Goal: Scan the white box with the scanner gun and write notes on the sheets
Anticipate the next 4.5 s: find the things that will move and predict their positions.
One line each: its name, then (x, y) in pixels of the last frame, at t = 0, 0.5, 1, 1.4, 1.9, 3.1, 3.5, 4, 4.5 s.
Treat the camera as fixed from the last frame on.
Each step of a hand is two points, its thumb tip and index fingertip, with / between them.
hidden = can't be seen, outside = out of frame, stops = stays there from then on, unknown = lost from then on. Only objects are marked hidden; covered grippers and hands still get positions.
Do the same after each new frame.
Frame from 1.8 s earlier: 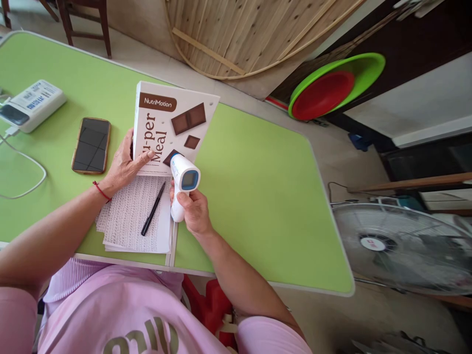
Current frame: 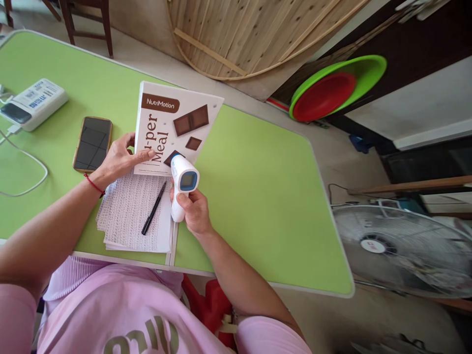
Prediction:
white Super Meal box: (176, 128) (166, 105) (163, 112) stops
white and blue scanner gun: (182, 184) (193, 173) (195, 170) (199, 175) stops
black pen: (154, 208) (154, 208) (154, 208) (154, 208) (172, 189) (196, 195) stops
left hand: (156, 154)/(148, 143) (147, 148)/(133, 118) (146, 149)/(132, 121) (145, 146)/(124, 118) (147, 151)/(140, 142) (160, 200)/(164, 177) stops
right hand: (177, 194)/(172, 194) (187, 182)/(186, 178) (191, 179)/(200, 172) (173, 189)/(164, 180) (178, 190)/(176, 190) (172, 188)/(174, 192) stops

